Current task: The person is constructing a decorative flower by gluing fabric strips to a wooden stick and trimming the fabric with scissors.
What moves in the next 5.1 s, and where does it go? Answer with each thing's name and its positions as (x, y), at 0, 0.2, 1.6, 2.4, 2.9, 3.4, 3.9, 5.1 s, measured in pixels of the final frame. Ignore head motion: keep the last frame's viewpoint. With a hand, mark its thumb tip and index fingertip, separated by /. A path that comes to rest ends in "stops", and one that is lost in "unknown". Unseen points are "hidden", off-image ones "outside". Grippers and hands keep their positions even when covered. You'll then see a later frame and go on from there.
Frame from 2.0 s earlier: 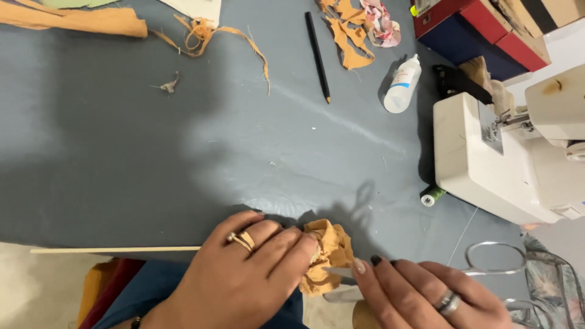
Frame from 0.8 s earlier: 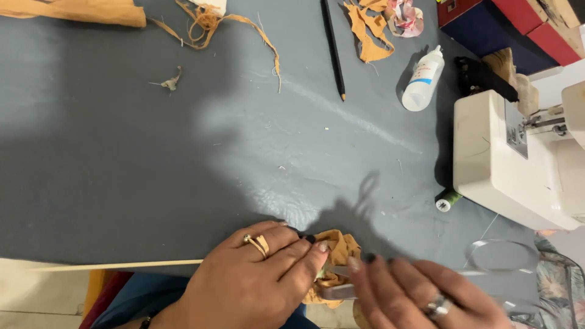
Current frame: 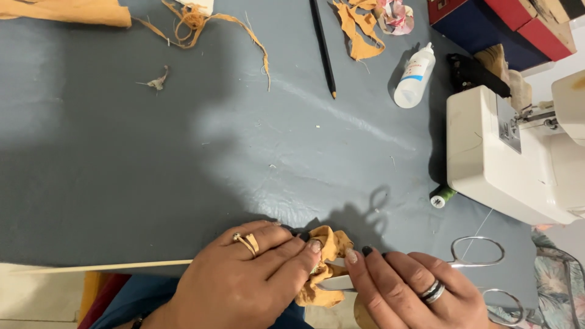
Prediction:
orange fabric flower on a wooden stick: (324, 260) (327, 260) outside outside (308, 288) (307, 313) (306, 320) outside
metal scissors: (402, 277) (394, 271) (365, 174) stops
left hand: (305, 256)/(312, 249) (304, 262)/(315, 245) outside outside/(309, 319) outside/(299, 301) outside/(291, 298) outside/(285, 310) outside
right hand: (358, 278)/(353, 257) (348, 270)/(345, 255) outside outside outside outside outside outside

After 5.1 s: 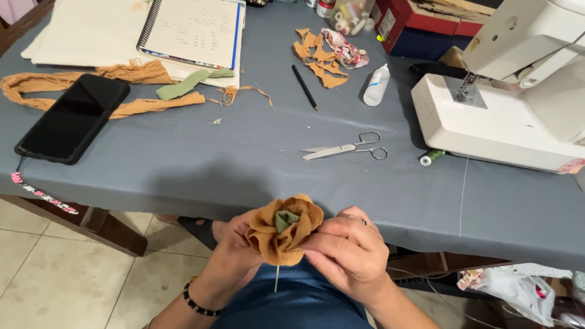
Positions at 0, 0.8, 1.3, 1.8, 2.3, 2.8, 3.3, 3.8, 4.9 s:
orange fabric flower on a wooden stick: (283, 229) (283, 239) (294, 257) (293, 272) (288, 278) (296, 300) (295, 302) (293, 292) (292, 271)
left hand: (281, 251)/(294, 215) (277, 251)/(279, 218) (284, 255)/(287, 228) (271, 263)/(288, 239) (271, 262)/(280, 243) (276, 283)/(286, 257) (277, 289)/(284, 269) (277, 282)/(288, 268) (283, 276)/(289, 241)
right hand: (304, 249)/(304, 240) (316, 232)/(315, 238) (320, 243)/(308, 225) (348, 245)/(328, 253) (317, 256)/(314, 257) (310, 272)/(299, 262) (306, 282)/(296, 271) (311, 265)/(303, 261) (310, 244)/(303, 237)

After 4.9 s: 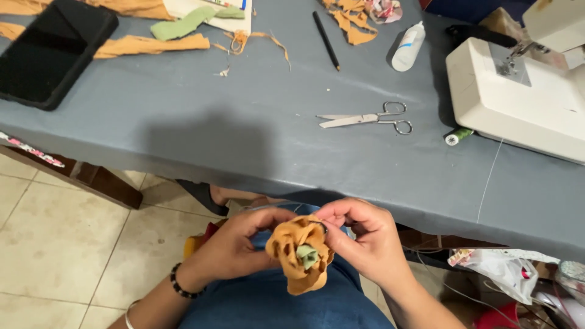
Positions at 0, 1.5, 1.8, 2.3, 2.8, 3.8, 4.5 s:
orange fabric flower on a wooden stick: (301, 253) (297, 234) (296, 232) (294, 228) (295, 230) (312, 154) (286, 109)
left hand: (291, 258)/(299, 220) (285, 238)/(294, 213) (286, 236)/(295, 207) (283, 234)/(285, 202) (286, 237)/(287, 205) (299, 187)/(307, 162) (256, 115)/(268, 89)
right hand: (323, 225)/(316, 218) (337, 222)/(333, 220) (325, 224)/(324, 223) (328, 224)/(325, 224) (333, 220)/(331, 229) (326, 199)/(331, 189) (377, 61)/(372, 56)

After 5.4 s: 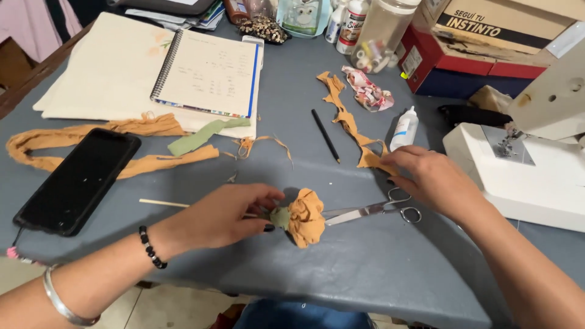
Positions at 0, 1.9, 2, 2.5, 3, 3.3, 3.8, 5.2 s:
long orange fabric strip: (55, 137) outside outside (348, 99) (358, 129) (351, 127) (335, 116) (345, 128)
jagged orange fabric scrap: (347, 122) (370, 165) stops
left hand: (267, 224)/(284, 201) outside outside (334, 106)/(331, 85) (336, 141)/(337, 128) (346, 130)/(345, 102) (315, 121)/(328, 85) (332, 133)/(342, 86)
right hand: (394, 177)/(383, 162) (265, 47)/outside outside (349, 95)/(347, 102) (373, 109)/(370, 90) (366, 117)/(370, 82) (363, 124)/(362, 101) (355, 129)/(373, 89)

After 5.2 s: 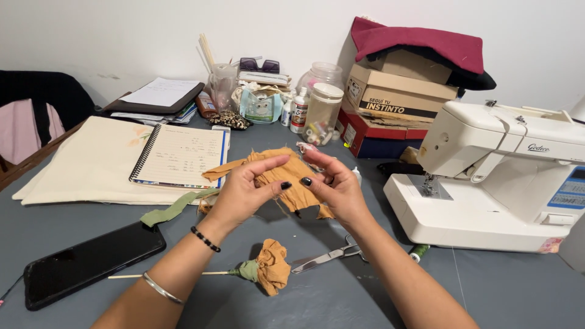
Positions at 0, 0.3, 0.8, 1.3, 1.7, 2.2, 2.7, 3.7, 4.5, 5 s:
metal scissors: (334, 254) (334, 254) (338, 253) (336, 252) (337, 255) (340, 258) (351, 227) (286, 212) (287, 206) (291, 205)
long orange fabric strip: (292, 181) (289, 176) (276, 169) (275, 161) (266, 163) (258, 158) (252, 149) (244, 145) (243, 143) (251, 147)
left hand: (282, 185)/(285, 151) (282, 190)/(287, 149) (277, 187)/(277, 140) (273, 186)/(271, 138) (269, 183)/(262, 134) (264, 177)/(251, 127) (260, 166)/(240, 117) (264, 169)/(217, 110) (263, 171)/(213, 110) (269, 173)/(223, 113)
right hand: (301, 182)/(309, 152) (317, 176)/(319, 152) (379, 256)/(356, 240) (379, 256)/(352, 237) (377, 260)/(362, 245) (375, 269)/(359, 253) (375, 257)/(368, 242) (275, 234)/(284, 233) (272, 232)/(290, 235) (278, 232)/(292, 234)

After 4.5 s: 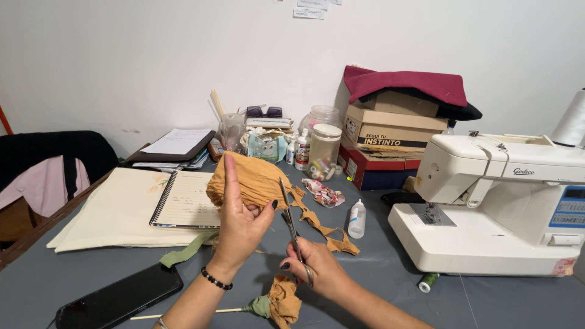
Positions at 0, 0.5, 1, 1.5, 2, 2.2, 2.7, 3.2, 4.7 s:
metal scissors: (293, 236) (297, 235) (299, 234) (305, 232) (303, 232) (301, 232) (306, 232) (302, 232) (323, 251)
long orange fabric strip: (252, 181) (259, 184) (261, 181) (275, 187) (267, 183) (266, 185) (273, 187) (262, 188) (271, 219)
left hand: (270, 204)/(227, 155) (275, 205)/(235, 157) (272, 204)/(239, 151) (279, 214)/(264, 154) (265, 212)/(257, 154) (264, 212)/(257, 154) (268, 213)/(261, 155) (263, 202)/(257, 157) (266, 232)/(288, 195)
right hand: (280, 260)/(297, 263) (285, 259)/(299, 261) (286, 260)/(302, 263) (292, 256)/(304, 259) (290, 257)/(305, 261) (288, 259)/(304, 261) (292, 256)/(305, 260) (291, 264)/(308, 264) (324, 280)/(335, 278)

